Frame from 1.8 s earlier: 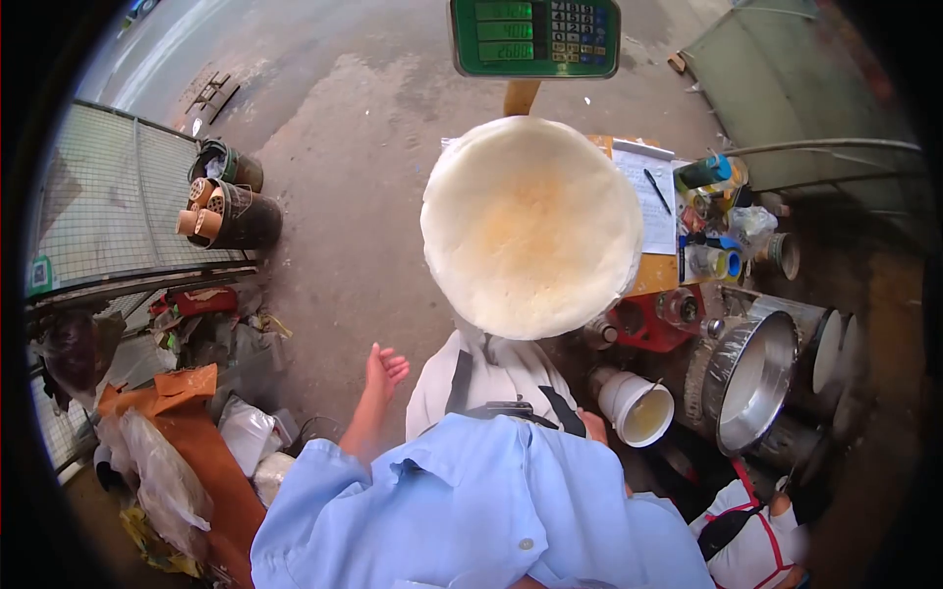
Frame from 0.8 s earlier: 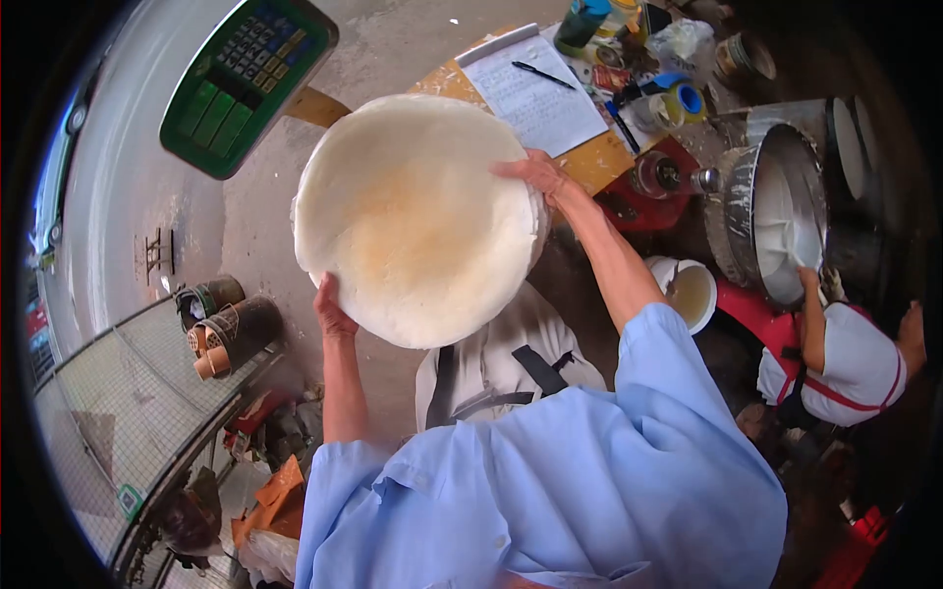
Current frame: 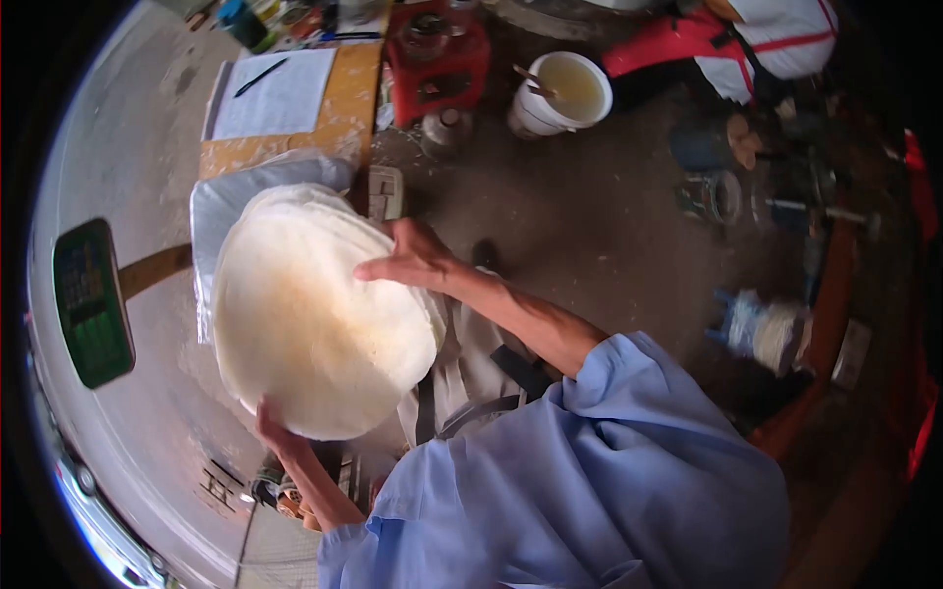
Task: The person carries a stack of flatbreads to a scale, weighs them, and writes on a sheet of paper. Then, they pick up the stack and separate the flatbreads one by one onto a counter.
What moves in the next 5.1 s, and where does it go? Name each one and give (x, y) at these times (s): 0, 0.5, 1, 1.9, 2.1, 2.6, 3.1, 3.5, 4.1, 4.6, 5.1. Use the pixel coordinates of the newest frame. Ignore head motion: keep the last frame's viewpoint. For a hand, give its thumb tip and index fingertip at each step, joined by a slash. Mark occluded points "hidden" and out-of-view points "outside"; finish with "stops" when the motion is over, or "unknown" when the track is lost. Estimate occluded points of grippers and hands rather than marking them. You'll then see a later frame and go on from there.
stack of round flatbreads: (324, 312) (502, 303) (715, 284) (816, 278) (819, 270) (833, 281) (836, 292) (839, 310) (833, 350) stops
left hand: (261, 398)/(270, 376) (441, 332)/(438, 310) (743, 258)/(733, 251) (839, 268)/(833, 265) (839, 258)/(833, 257) (847, 270)/(843, 270) (850, 284)/(846, 284) (852, 303)/(849, 304) (847, 342)/(845, 343) (846, 316)/(845, 316) (845, 256)/(844, 254)
right hand: (364, 275)/(366, 248) (633, 308)/(624, 298) (765, 327)/(760, 320) (831, 309)/(826, 307) (833, 298)/(830, 297) (846, 306)/(843, 305) (845, 312)/(843, 312) (848, 327)/(845, 328) (842, 364)/(840, 365) (836, 335)/(837, 338) (845, 297)/(844, 298)

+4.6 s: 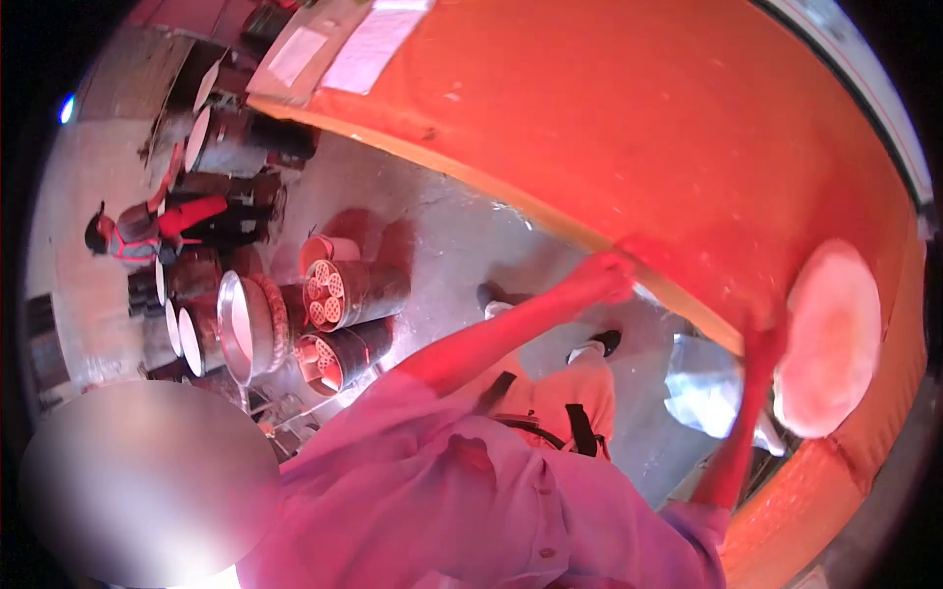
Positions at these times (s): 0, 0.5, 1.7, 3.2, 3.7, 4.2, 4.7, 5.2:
white pen: hidden hidden (303, 10) (310, 18) (312, 17) (311, 17) (311, 14) (325, 29)
left hand: (634, 276)/(631, 285) (322, 263)/(326, 260) (288, 73)/(282, 66) (295, 71)/(293, 70) stops
right hand: (752, 305)/(779, 296) (526, 204)/(544, 196) (301, 26)/(304, 23) (304, 33)/(303, 31) (306, 32)/(305, 29) (305, 32)/(304, 30) (305, 26)/(307, 25) (325, 36)/(330, 23)

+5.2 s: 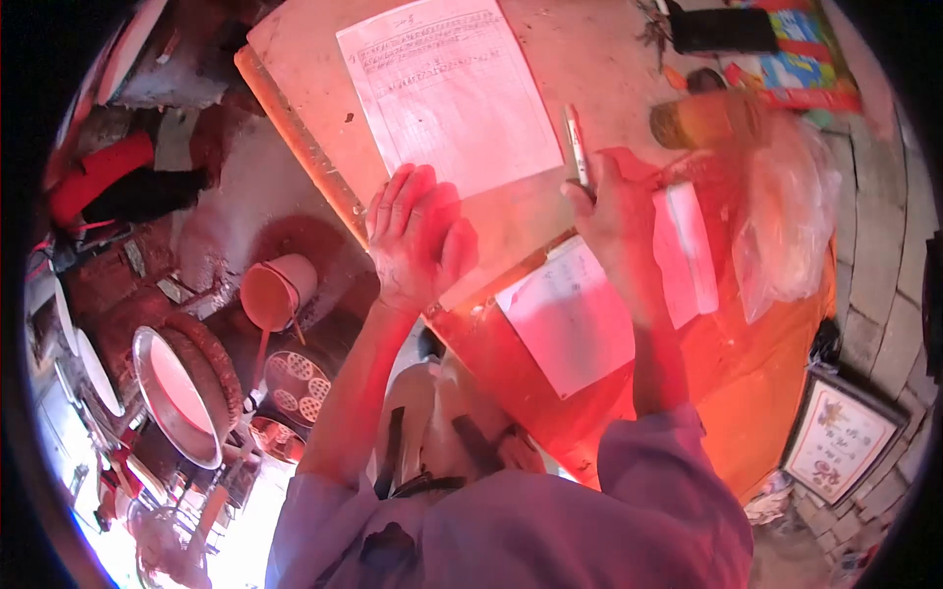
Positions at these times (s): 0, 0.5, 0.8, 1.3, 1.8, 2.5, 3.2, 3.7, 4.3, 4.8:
thin round flatbread: hidden hidden hidden hidden hidden (704, 507) (735, 465) stops
left hand: (457, 224)/(445, 189) (475, 375)/(470, 352) (520, 490)/(523, 480) (626, 547)/(628, 540) (650, 571)/(656, 567) (700, 561)/(704, 556) (648, 575)/(659, 570) (654, 567)/(662, 565) (675, 545)/(673, 540) (677, 553)/(679, 544)
right hand: (572, 186)/(601, 150) (526, 512)/(540, 498) (549, 539)/(558, 529) (636, 567)/(633, 562) (640, 569)/(638, 564) (635, 570)/(633, 565) (655, 575)/(655, 569) (652, 572)/(649, 563) (647, 559)/(658, 557) (666, 563)/(665, 561)

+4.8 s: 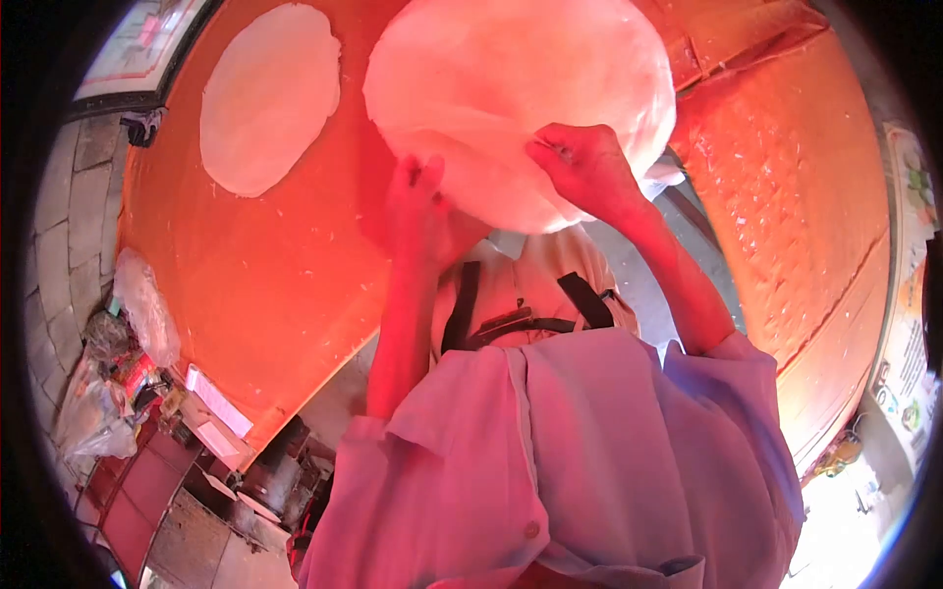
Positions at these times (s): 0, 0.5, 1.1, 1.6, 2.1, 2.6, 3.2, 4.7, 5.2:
thin round flatbread: (513, 100) (790, 82) (770, 50) stops
thin round flatbread: hidden hidden (525, 95) (785, 107) (805, 140) stops
thin round flatbread: hidden hidden hidden hidden (538, 95) (515, 108) (568, 86) outside (833, 85)
left hand: (432, 160)/(432, 143) (448, 165)/(451, 139) (475, 153)/(463, 140) (477, 164)/(473, 149) (460, 146)/(482, 125) (419, 164)/(446, 136) (459, 157)/(452, 141) (466, 154)/(454, 149) (431, 178)/(443, 166)
right hand: (535, 152)/(540, 150) (868, 144)/(871, 147) (520, 151)/(524, 143) (849, 174)/(844, 170) (546, 122)/(565, 86) (497, 176)/(503, 149) (496, 174)/(497, 152) (847, 48)/(845, 43) (787, 99)/(790, 86)

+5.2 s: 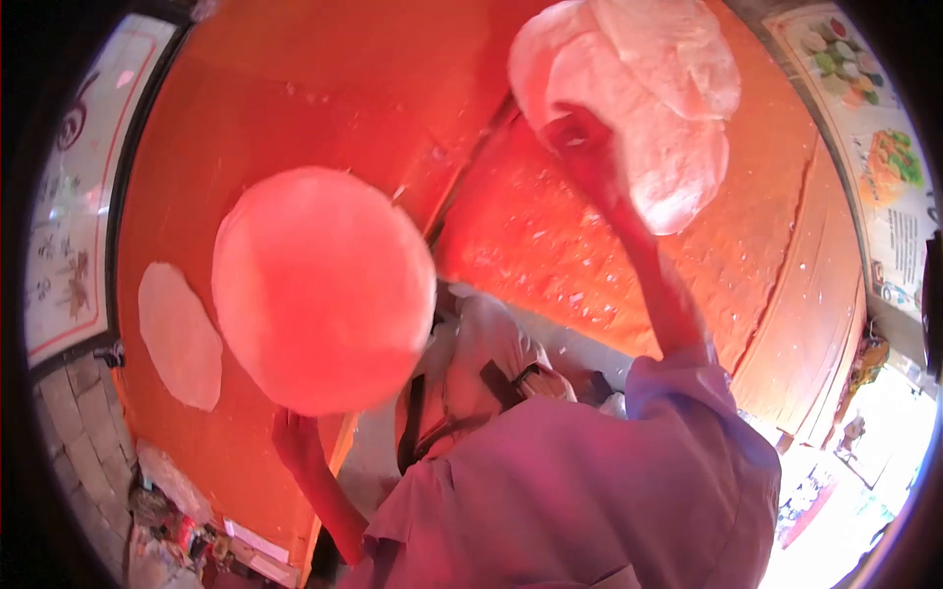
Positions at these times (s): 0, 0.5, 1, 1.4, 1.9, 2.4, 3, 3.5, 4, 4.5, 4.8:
thin round flatbread: hidden (312, 301) (310, 315) (314, 305) (428, 184) (575, 188) stops
thin round flatbread: hidden hidden hidden hidden hidden hidden (307, 330) (316, 317) (359, 246) (685, 192) (685, 192)
left hand: (278, 409)/(284, 394) (282, 383)/(279, 370) (277, 398)/(276, 378) (292, 385)/(290, 378) (293, 393)/(293, 377) (289, 399)/(289, 379) (279, 397)/(286, 385) (288, 405)/(289, 395) (312, 401)/(316, 392) (296, 402)/(293, 387) (308, 375)/(306, 370)
right hand: (554, 135)/(554, 110) (320, 378)/(321, 370) (305, 395)/(309, 378) (299, 390)/(299, 370) (525, 174)/(522, 164) (587, 264)/(613, 258) (307, 393)/(313, 384) (308, 389)/(320, 384) (451, 227)/(440, 212) (722, 266)/(716, 272) (362, 375)/(361, 324)

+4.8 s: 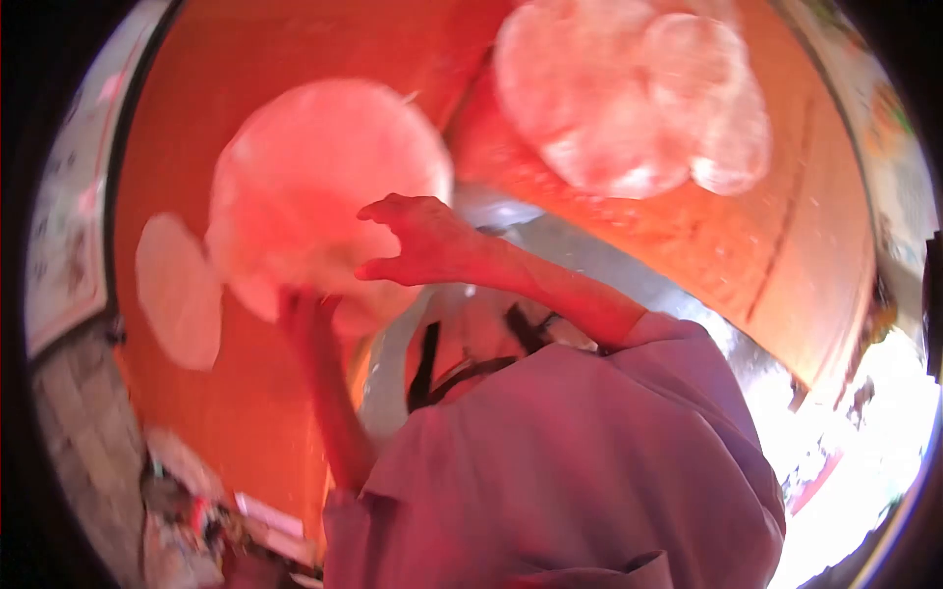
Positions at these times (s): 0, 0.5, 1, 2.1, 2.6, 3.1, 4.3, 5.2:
thin round flatbread: hidden (292, 235) (310, 230) (708, 185) stops
thin round flatbread: hidden hidden hidden hidden (319, 228) (310, 251) (404, 96) (817, 57)
left hand: (310, 290)/(309, 285) (290, 309)/(296, 296) (304, 324)/(303, 314) (302, 322)/(298, 304) (285, 313)/(287, 291) (289, 316)/(287, 304) (305, 326)/(298, 312) (295, 298)/(288, 281)
right hand: (370, 269)/(370, 214) (327, 294)/(341, 280) (305, 294)/(296, 276) (688, 252)/(685, 250) (329, 313)/(326, 277) (310, 314)/(322, 300) (526, 59)/(511, 46) (831, 79)/(824, 73)

